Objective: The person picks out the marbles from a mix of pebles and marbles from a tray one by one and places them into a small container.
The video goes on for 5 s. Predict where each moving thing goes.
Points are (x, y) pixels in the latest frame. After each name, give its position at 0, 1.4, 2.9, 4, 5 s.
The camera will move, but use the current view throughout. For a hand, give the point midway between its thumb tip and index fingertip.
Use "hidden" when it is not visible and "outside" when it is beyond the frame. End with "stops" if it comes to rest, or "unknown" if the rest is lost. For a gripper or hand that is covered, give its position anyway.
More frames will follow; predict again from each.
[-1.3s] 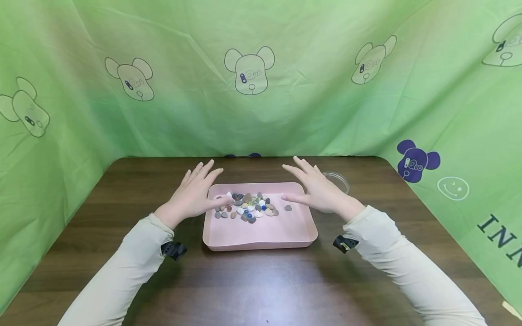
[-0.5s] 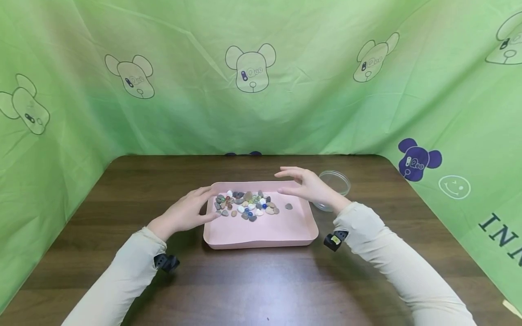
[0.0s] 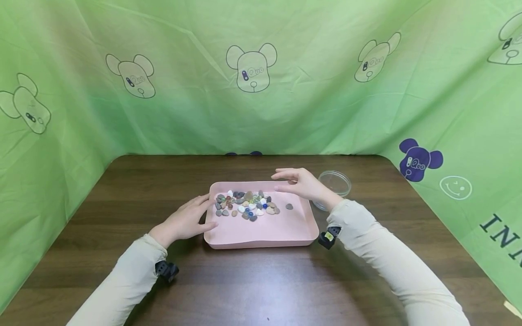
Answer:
dark blue marble: (265, 206) (265, 206) (265, 206) (264, 203) (265, 194)
right hand: (288, 183) (277, 193) (278, 205) (277, 203) (280, 193)

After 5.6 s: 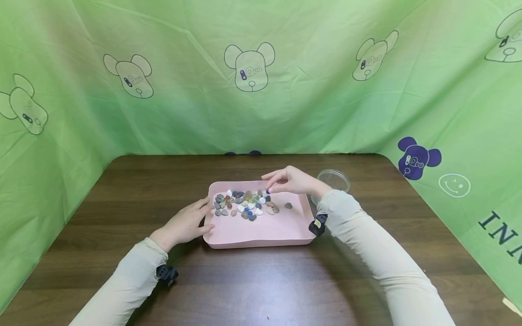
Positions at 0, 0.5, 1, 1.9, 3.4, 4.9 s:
dark blue marble: (268, 191) (272, 191) (280, 191) (293, 191) (318, 184) (335, 177)
right hand: (282, 191) (287, 189) (295, 189) (307, 190) (333, 182) (351, 175)

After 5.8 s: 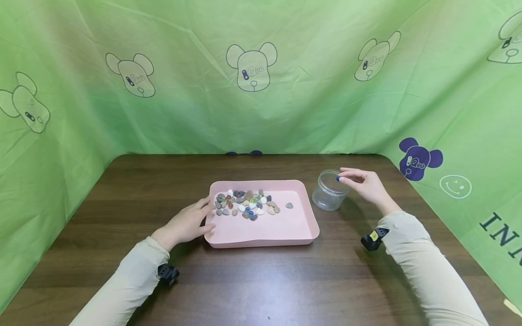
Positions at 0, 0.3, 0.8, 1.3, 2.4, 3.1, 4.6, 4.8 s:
right hand: (353, 177) (354, 177) (355, 178) (354, 172) (321, 168) (301, 169) (277, 189) (277, 190)

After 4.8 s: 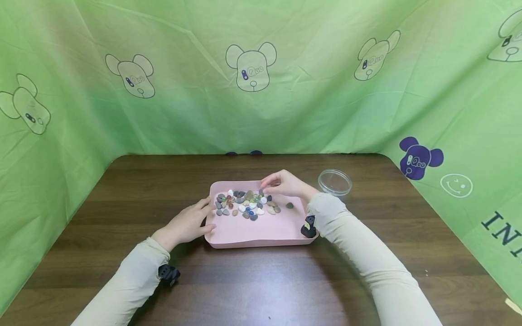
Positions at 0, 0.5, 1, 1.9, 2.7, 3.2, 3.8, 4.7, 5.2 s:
clear greenish marble: (259, 197) (259, 197) (259, 197) (259, 197) (259, 197) (259, 196) (258, 194) (258, 183) (263, 178)
right hand: (277, 190) (275, 194) (273, 195) (271, 196) (272, 196) (272, 196) (272, 194) (272, 183) (279, 177)

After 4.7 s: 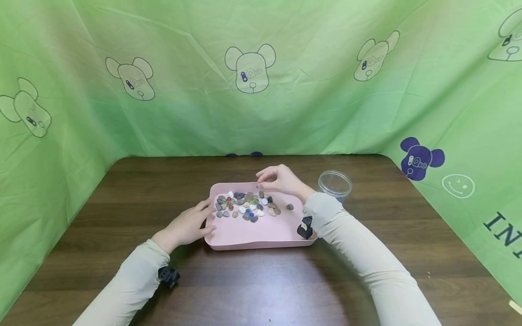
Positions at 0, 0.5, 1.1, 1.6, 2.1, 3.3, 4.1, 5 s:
clear greenish marble: (258, 185) (263, 180) (269, 176) (279, 174) (289, 172) (322, 173) (337, 178) (346, 182)
right hand: (272, 185) (279, 179) (285, 175) (294, 172) (304, 171) (337, 173) (352, 177) (361, 180)

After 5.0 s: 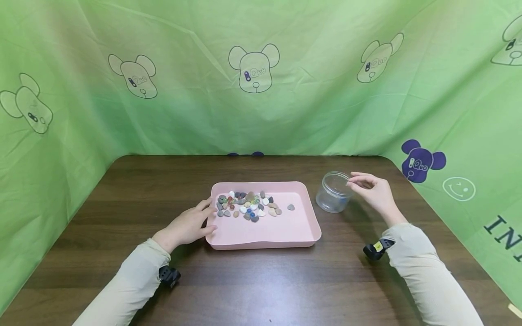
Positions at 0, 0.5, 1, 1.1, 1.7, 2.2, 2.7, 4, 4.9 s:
right hand: (362, 182) (363, 178) (347, 168) (342, 167) (313, 170) (297, 175) (283, 181) (272, 199) (271, 201)

